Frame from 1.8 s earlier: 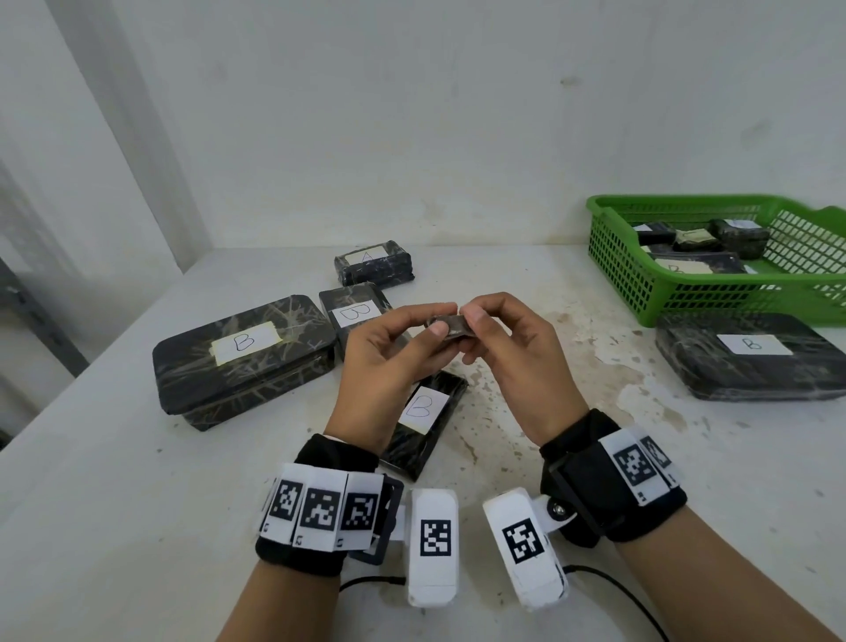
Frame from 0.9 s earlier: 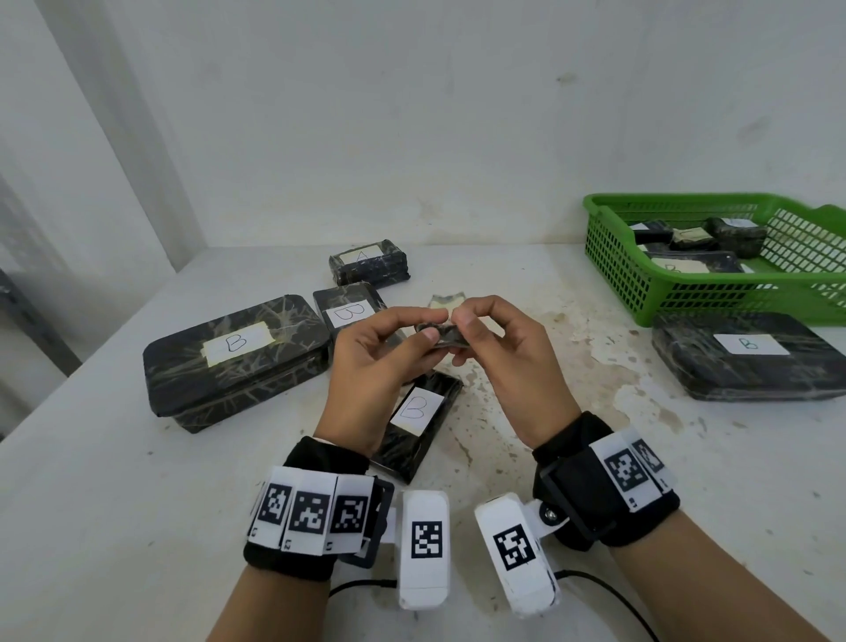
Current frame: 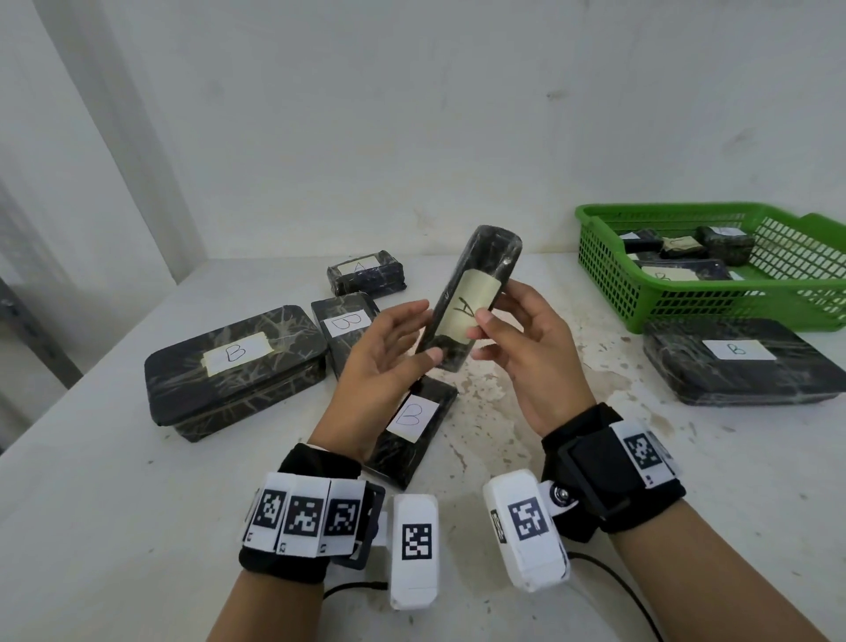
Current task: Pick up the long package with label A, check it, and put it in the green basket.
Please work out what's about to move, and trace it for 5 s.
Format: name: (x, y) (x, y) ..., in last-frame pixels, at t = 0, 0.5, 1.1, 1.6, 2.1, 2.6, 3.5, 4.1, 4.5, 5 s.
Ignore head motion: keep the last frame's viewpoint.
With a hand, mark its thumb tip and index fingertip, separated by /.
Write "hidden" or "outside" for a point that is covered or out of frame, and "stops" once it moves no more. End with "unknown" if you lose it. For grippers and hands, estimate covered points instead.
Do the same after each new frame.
long slim black package with yellowish label A: (469, 299) (443, 321) (451, 328) (440, 335) (447, 327) (440, 325) (619, 245) (744, 221) (714, 245) (707, 258)
left hand: (448, 353)/(429, 303) (430, 330)/(430, 297) (429, 334)/(433, 319) (431, 330)/(434, 323) (434, 339)/(437, 324) (393, 309)/(404, 310) (566, 235)/(571, 254) (618, 253)/(596, 238) (620, 252)/(609, 228) (618, 254)/(612, 226)
right hand: (480, 314)/(483, 280) (455, 341)/(451, 306) (461, 303)/(439, 315) (458, 316)/(442, 322) (450, 323)/(443, 325) (477, 312)/(479, 288) (681, 250)/(683, 243) (803, 205)/(806, 197) (769, 232)/(768, 230) (776, 261)/(777, 257)

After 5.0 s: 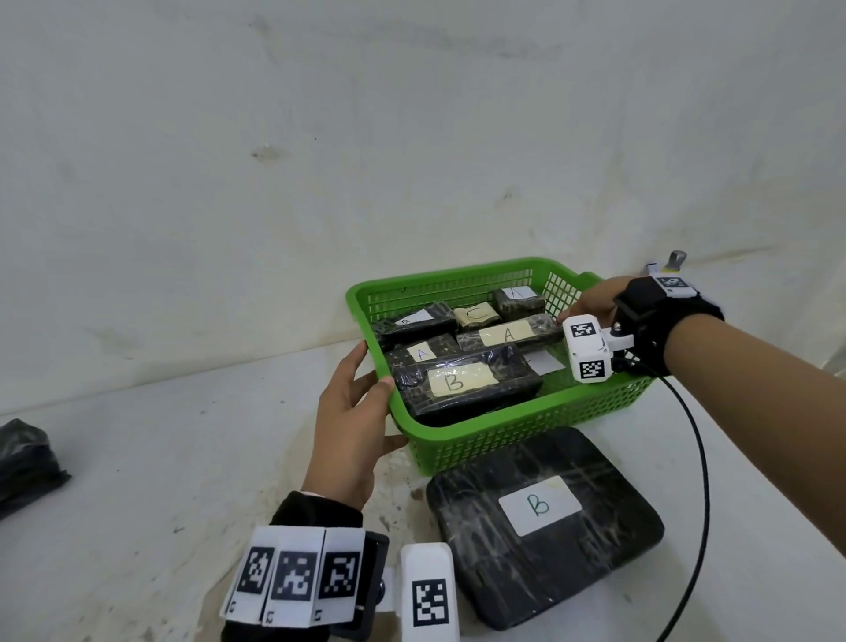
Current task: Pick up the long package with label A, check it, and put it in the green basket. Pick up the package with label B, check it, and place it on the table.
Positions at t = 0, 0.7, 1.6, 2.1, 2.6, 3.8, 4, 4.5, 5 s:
left hand: (386, 375)/(375, 332) (388, 376)/(358, 357) outside outside outside outside outside outside outside
right hand: (569, 322)/(569, 315) (538, 305)/(554, 311) outside outside outside outside outside outside outside/(89, 618)

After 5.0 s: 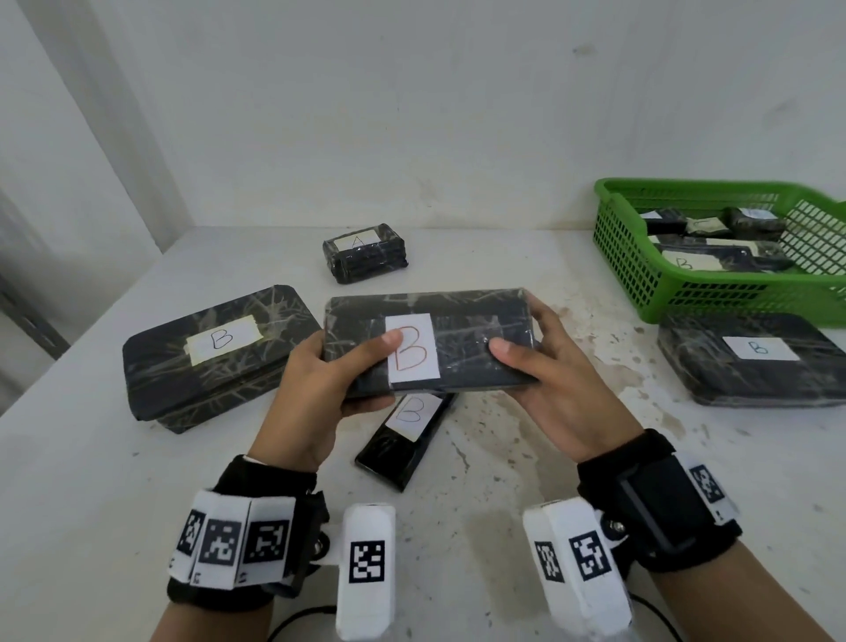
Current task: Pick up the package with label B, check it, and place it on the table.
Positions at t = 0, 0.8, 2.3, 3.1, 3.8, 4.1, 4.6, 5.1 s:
black wrapped rectangular package with red-letter B label: (430, 342) (438, 313) (442, 319) (439, 336) (435, 348) (438, 346) (435, 338) (435, 348)
left hand: (393, 339)/(386, 322) (378, 335)/(377, 301) (385, 327)/(377, 299) (360, 303)/(383, 298) (411, 364)/(387, 323) (412, 371)/(386, 311) (345, 284)/(379, 293) (377, 304)/(368, 325)
right hand: (494, 345)/(502, 294) (498, 339)/(518, 266) (530, 318)/(533, 256) (527, 311)/(504, 291) (453, 375)/(485, 315) (468, 356)/(500, 306) (543, 299)/(502, 297) (542, 296)/(521, 319)

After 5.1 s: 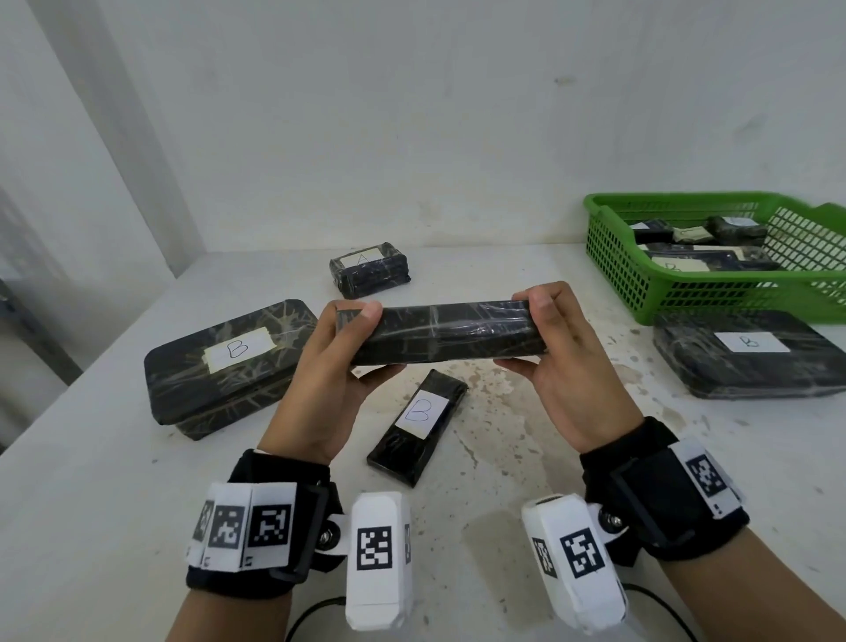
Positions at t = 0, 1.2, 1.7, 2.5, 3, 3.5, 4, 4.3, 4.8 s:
black wrapped rectangular package with red-letter B label: (442, 332) (456, 337) (456, 339) (450, 343) (453, 346) (460, 342) (455, 343) (458, 330) (442, 320)
left hand: (386, 302)/(378, 324) (414, 334)/(391, 327) (416, 331)/(388, 325) (416, 333)/(386, 330) (431, 344)/(394, 330) (432, 319)/(399, 327) (417, 328)/(390, 314) (384, 307)/(405, 322) (368, 306)/(373, 287)
right hand: (537, 289)/(519, 314) (489, 321)/(518, 312) (501, 318)/(515, 316) (484, 322)/(511, 323) (481, 337)/(515, 324) (501, 326)/(524, 321) (502, 322)/(514, 323) (481, 334)/(510, 297) (518, 314)/(516, 263)

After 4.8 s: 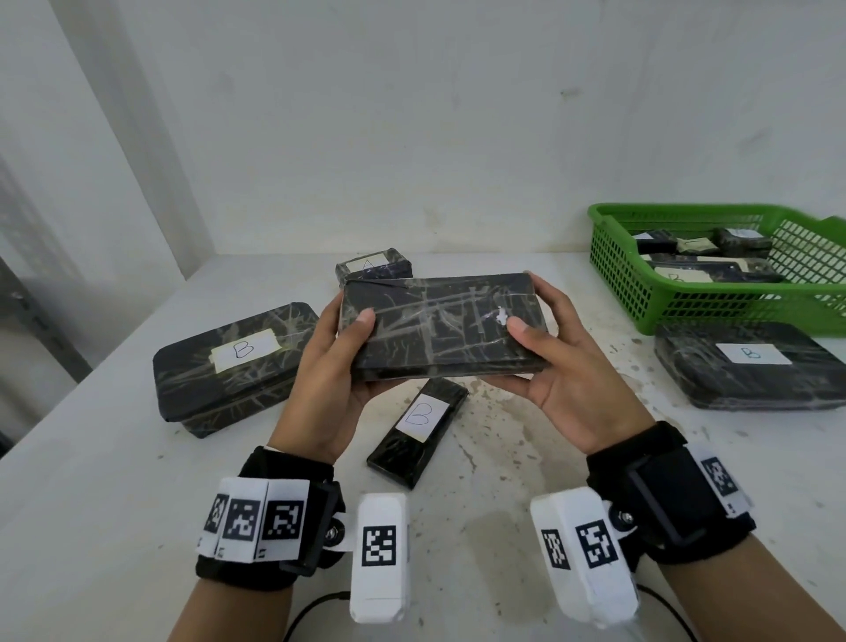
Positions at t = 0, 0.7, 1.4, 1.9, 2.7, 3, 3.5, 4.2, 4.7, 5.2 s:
black wrapped rectangular package with red-letter B label: (443, 326) (447, 360) (455, 366) (454, 359) (450, 334) (447, 334) (446, 337) (447, 344) (443, 339) (450, 343)
left hand: (370, 310)/(376, 292) (376, 307)/(410, 324) (414, 341)/(415, 334) (425, 356)/(411, 330) (404, 352)/(403, 320) (397, 346)/(401, 320) (378, 315)/(405, 321) (335, 284)/(402, 303) (380, 312)/(387, 306) (385, 309)/(400, 319)
right hand: (517, 321)/(516, 271) (532, 304)/(521, 322) (497, 323)/(520, 322) (485, 339)/(521, 317) (475, 349)/(516, 282) (493, 334)/(517, 284) (519, 319)/(512, 287) (513, 330)/(524, 270) (533, 301)/(485, 316) (536, 301)/(500, 319)

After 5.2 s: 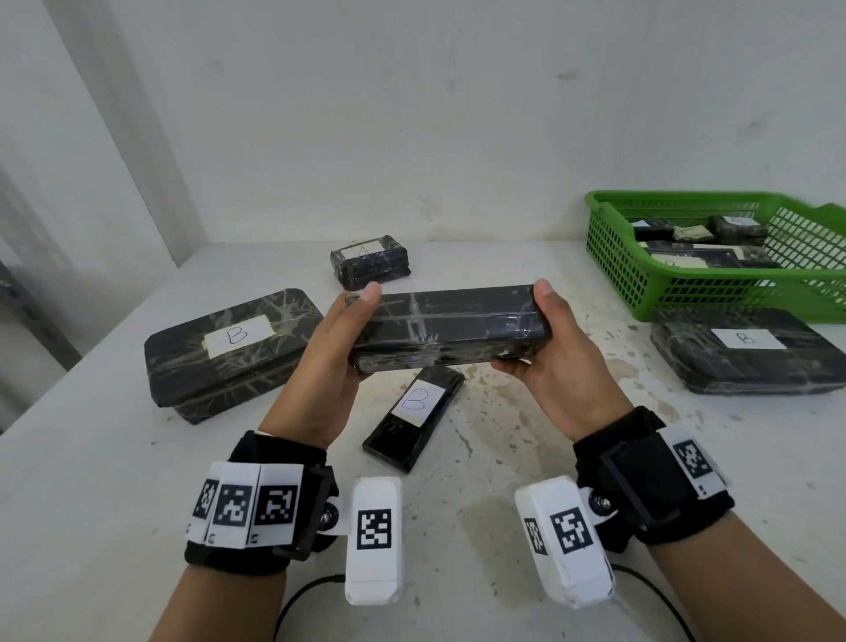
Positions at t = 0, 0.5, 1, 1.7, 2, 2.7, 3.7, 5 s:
black wrapped rectangular package with red-letter B label: (447, 327) (443, 325) (441, 326) (445, 326) (445, 329) (444, 331) (467, 299) (462, 331)
left hand: (381, 291)/(397, 302) (404, 321)/(384, 310) (404, 317)/(378, 314) (412, 316)/(385, 308) (411, 311)/(386, 308) (379, 305)/(386, 313) (380, 305)/(380, 292) (431, 326)/(437, 292)
right hand: (533, 284)/(497, 303) (522, 286)/(506, 299) (482, 319)/(491, 303) (486, 318)/(497, 302) (491, 307)/(495, 305) (504, 295)/(493, 303) (562, 272)/(479, 273) (489, 303)/(463, 297)

